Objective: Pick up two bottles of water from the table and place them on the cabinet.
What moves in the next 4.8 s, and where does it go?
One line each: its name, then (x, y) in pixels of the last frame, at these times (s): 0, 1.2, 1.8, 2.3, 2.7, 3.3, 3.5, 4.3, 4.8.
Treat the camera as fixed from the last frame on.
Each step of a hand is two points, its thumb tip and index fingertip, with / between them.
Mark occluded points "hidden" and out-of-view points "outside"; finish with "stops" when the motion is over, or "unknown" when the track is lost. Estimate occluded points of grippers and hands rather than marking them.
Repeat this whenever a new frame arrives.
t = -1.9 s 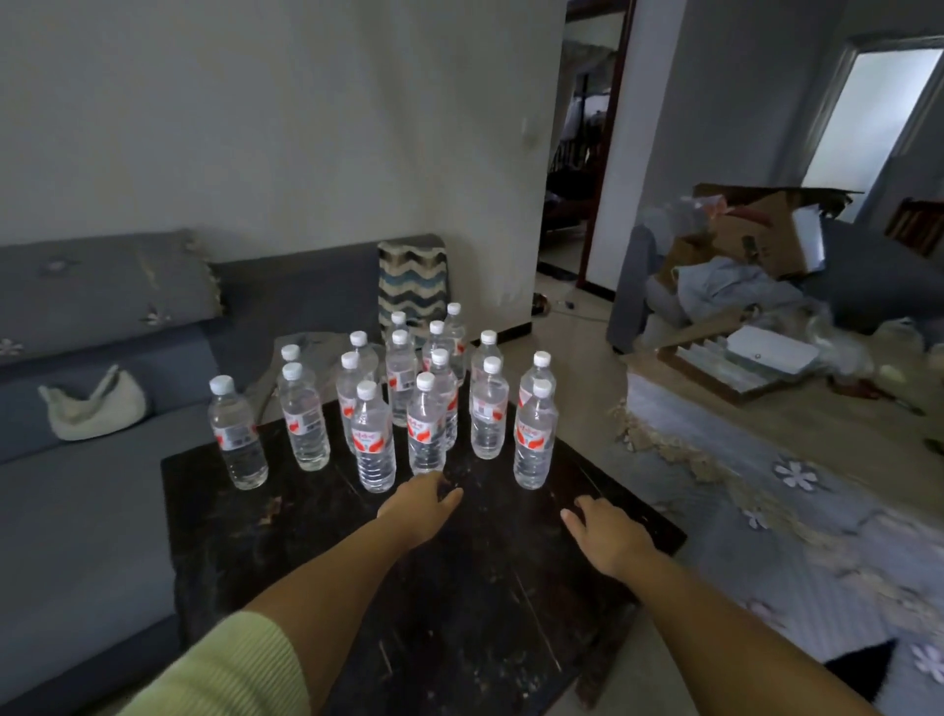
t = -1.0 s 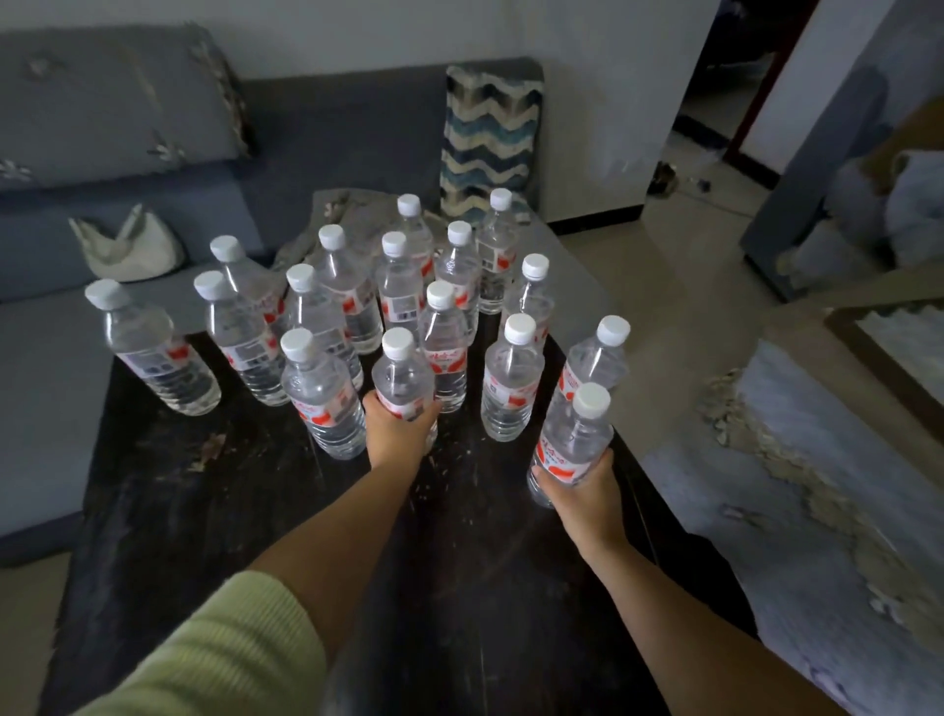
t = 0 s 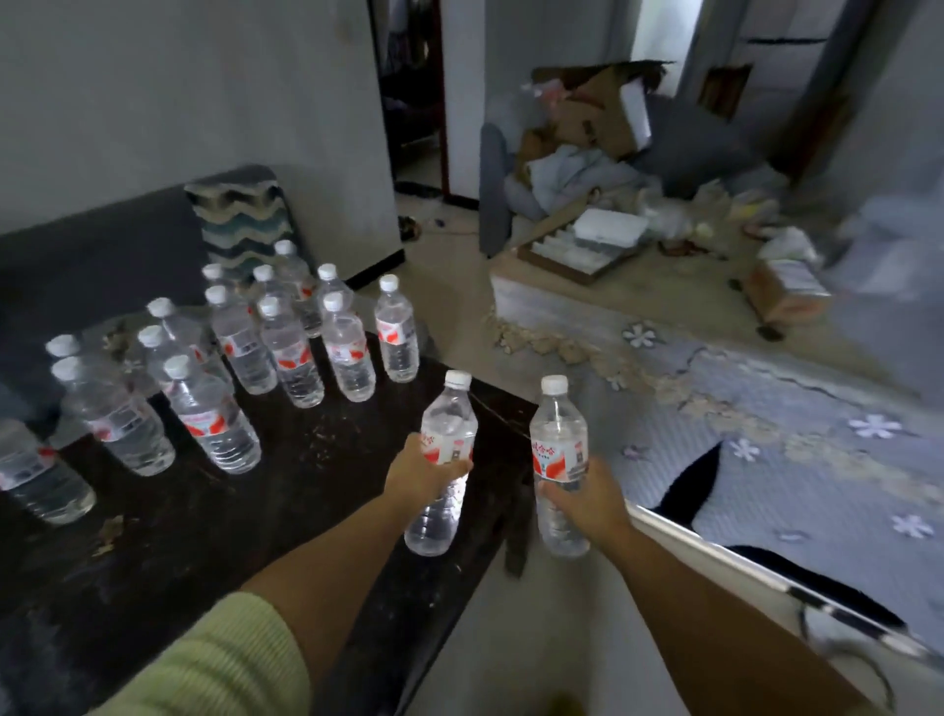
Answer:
clear water bottle with red label: (443, 464) outside hidden hidden hidden hidden hidden hidden hidden
left hand: (470, 463)/(440, 446) outside unknown

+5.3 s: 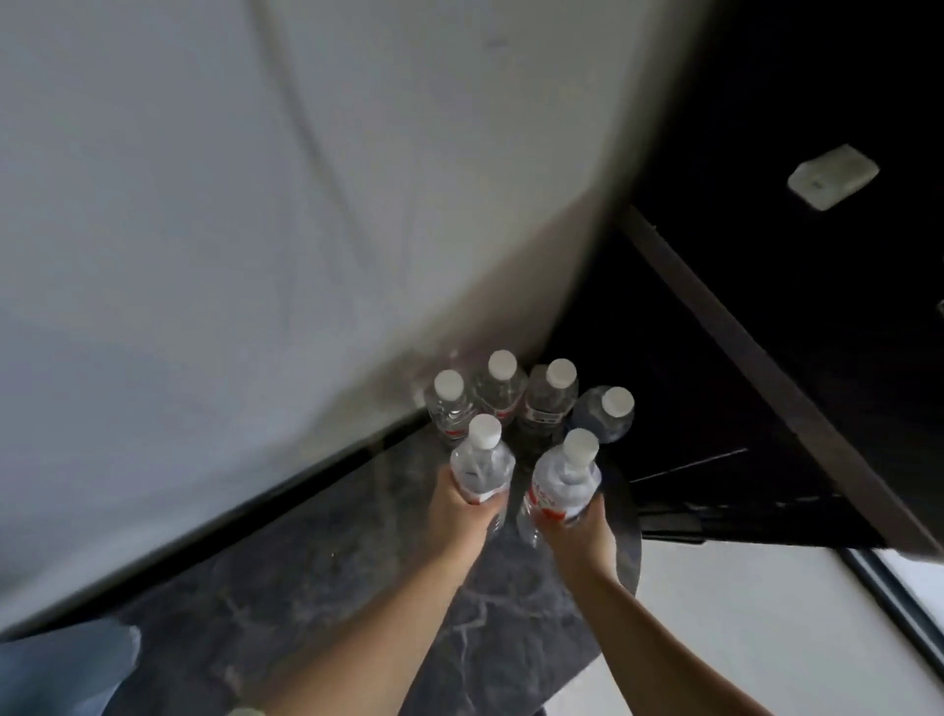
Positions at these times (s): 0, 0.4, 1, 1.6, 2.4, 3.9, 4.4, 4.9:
clear water bottle with red label: (481, 472) (491, 448) (499, 451) (499, 451) (499, 451) hidden hidden hidden
clear water bottle with red label: (561, 484) (553, 452) (553, 459) (553, 459) (553, 459) hidden hidden hidden
left hand: (508, 492)/(472, 467) (516, 452)/(476, 431) (534, 477)/(483, 431) (482, 250)/(452, 245) (318, 349)/(272, 349) unknown
right hand: (527, 510)/(565, 493) (524, 461)/(565, 449) (534, 481)/(579, 446) (615, 296)/(644, 238) (513, 239)/(488, 139) unknown

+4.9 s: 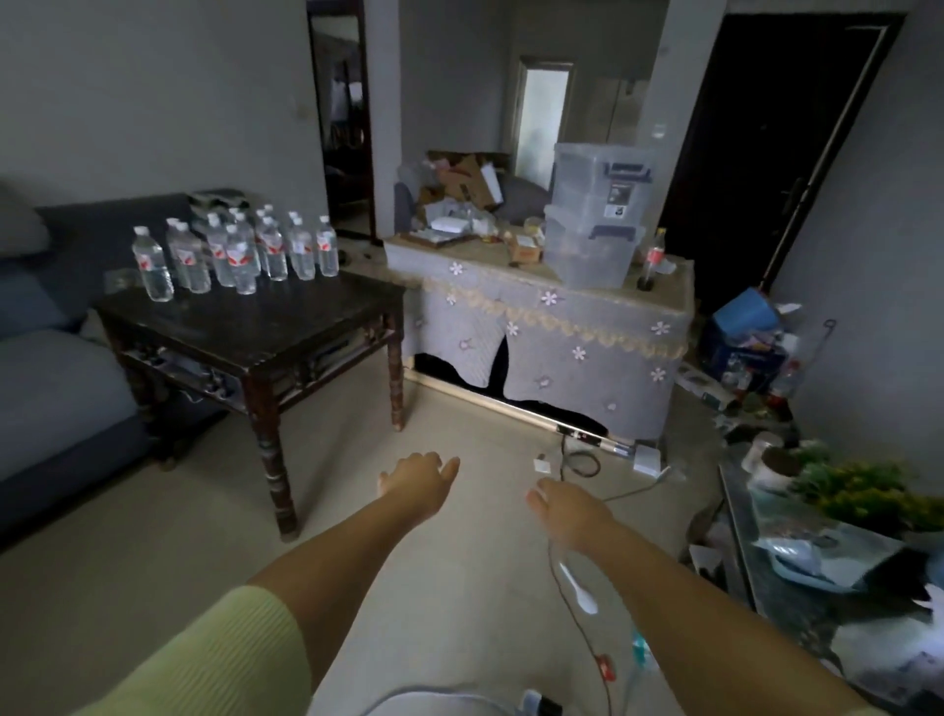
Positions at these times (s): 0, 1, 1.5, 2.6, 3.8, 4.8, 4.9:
clear water bottle with red label: (301, 250) (301, 250) (301, 250) (300, 249) (338, 260) (560, 312) (577, 325)
clear water bottle with red label: (327, 247) (327, 247) (327, 247) (326, 247) (381, 257) (596, 339) (604, 355)
left hand: (453, 458)/(436, 471) (369, 281)/(360, 296) (355, 265)/(349, 280) (315, 255)/(291, 255) (349, 260)/(337, 263) (562, 321)/(566, 323) (576, 335)/(582, 337)
right hand: (527, 488)/(540, 498) (420, 286)/(425, 298) (395, 267)/(399, 277) (327, 258)/(326, 250) (373, 266)/(381, 264) (582, 347)/(598, 359) (590, 363)/(607, 375)

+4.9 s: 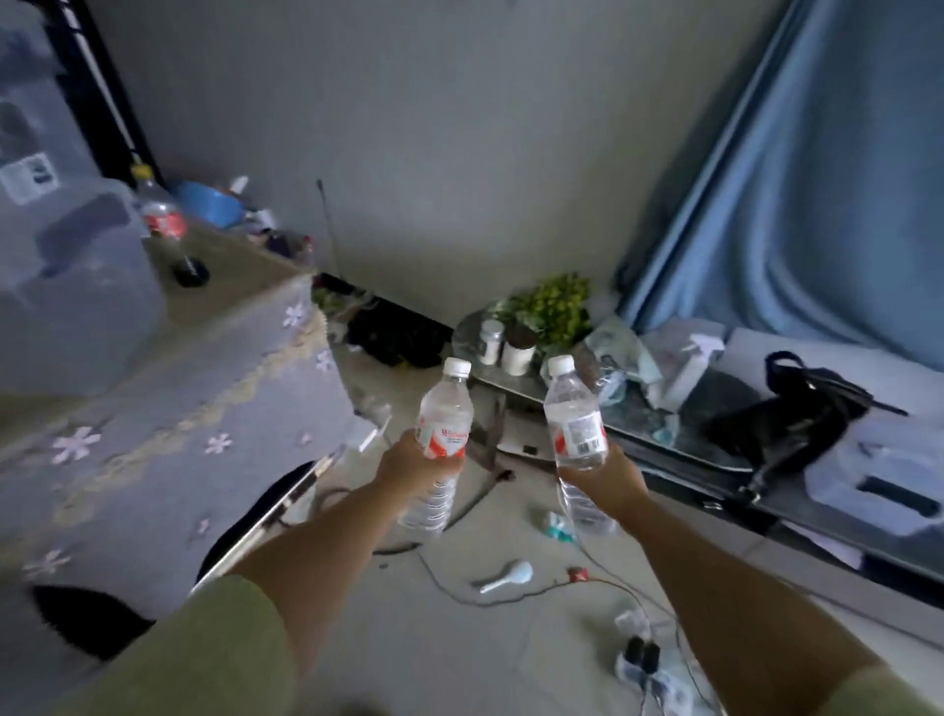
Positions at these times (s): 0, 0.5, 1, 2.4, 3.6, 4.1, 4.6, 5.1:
clear water bottle with red label: (438, 447) (709, 455) outside outside outside outside outside outside
clear water bottle with red label: (580, 446) (870, 545) outside outside outside outside outside outside
left hand: (466, 461)/(443, 448) (729, 487)/(706, 460) outside outside outside outside outside outside
right hand: (557, 471)/(578, 456) (812, 551)/(847, 553) outside outside outside outside outside outside

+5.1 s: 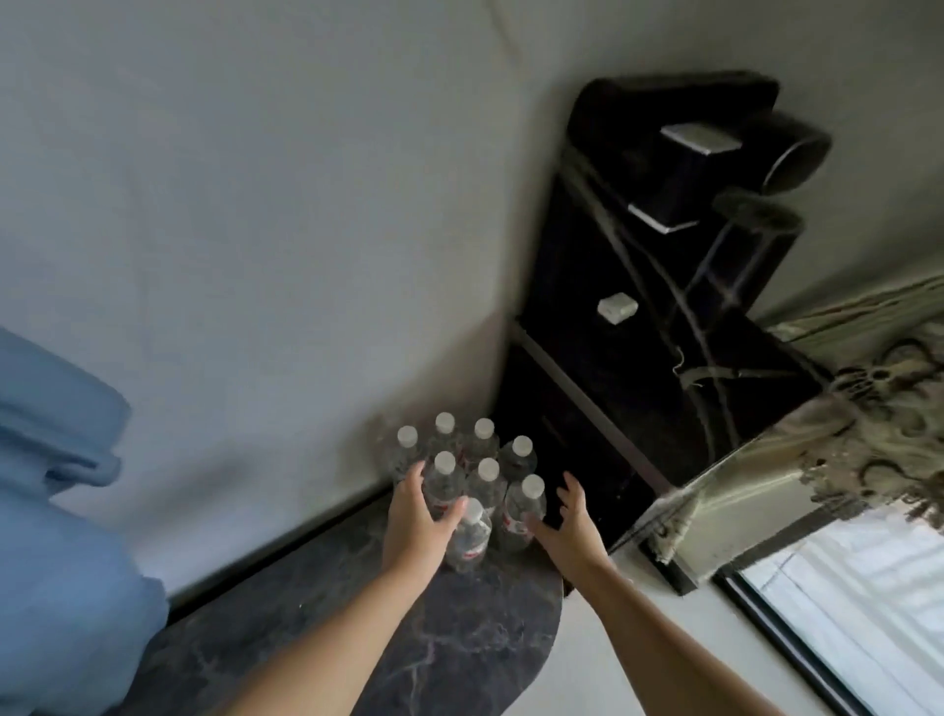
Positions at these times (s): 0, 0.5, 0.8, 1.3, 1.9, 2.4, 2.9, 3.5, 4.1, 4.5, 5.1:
left hand: (465, 498)/(422, 459) (479, 330)/(432, 297) (485, 317)/(434, 269) (104, 417)/(56, 367) outside unknown
right hand: (519, 516)/(565, 472) (586, 399)/(609, 348) (588, 355)/(613, 308) (283, 381)/(323, 338) outside unknown

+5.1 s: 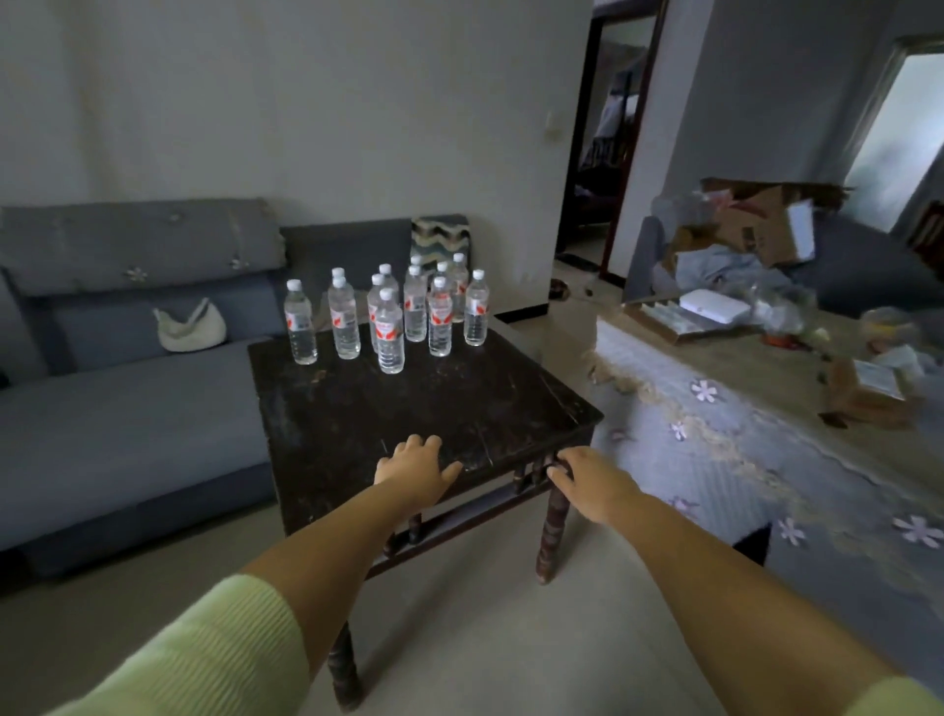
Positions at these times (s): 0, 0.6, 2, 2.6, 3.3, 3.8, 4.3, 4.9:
clear water bottle with red label: (388, 332) (388, 332) (400, 332) (453, 364) (695, 438) outside outside hidden
clear water bottle with red label: (440, 317) (440, 317) (442, 323) (516, 365) (796, 512) outside hidden hidden
left hand: (459, 461)/(436, 444) (412, 342)/(394, 338) (414, 339)/(390, 337) (465, 374)/(459, 368) (703, 458)/(708, 451) outside outside unknown
right hand: (549, 467)/(559, 457) (479, 342)/(487, 336) (432, 335)/(440, 323) (501, 372)/(518, 367) (762, 508)/(804, 526) outside unknown

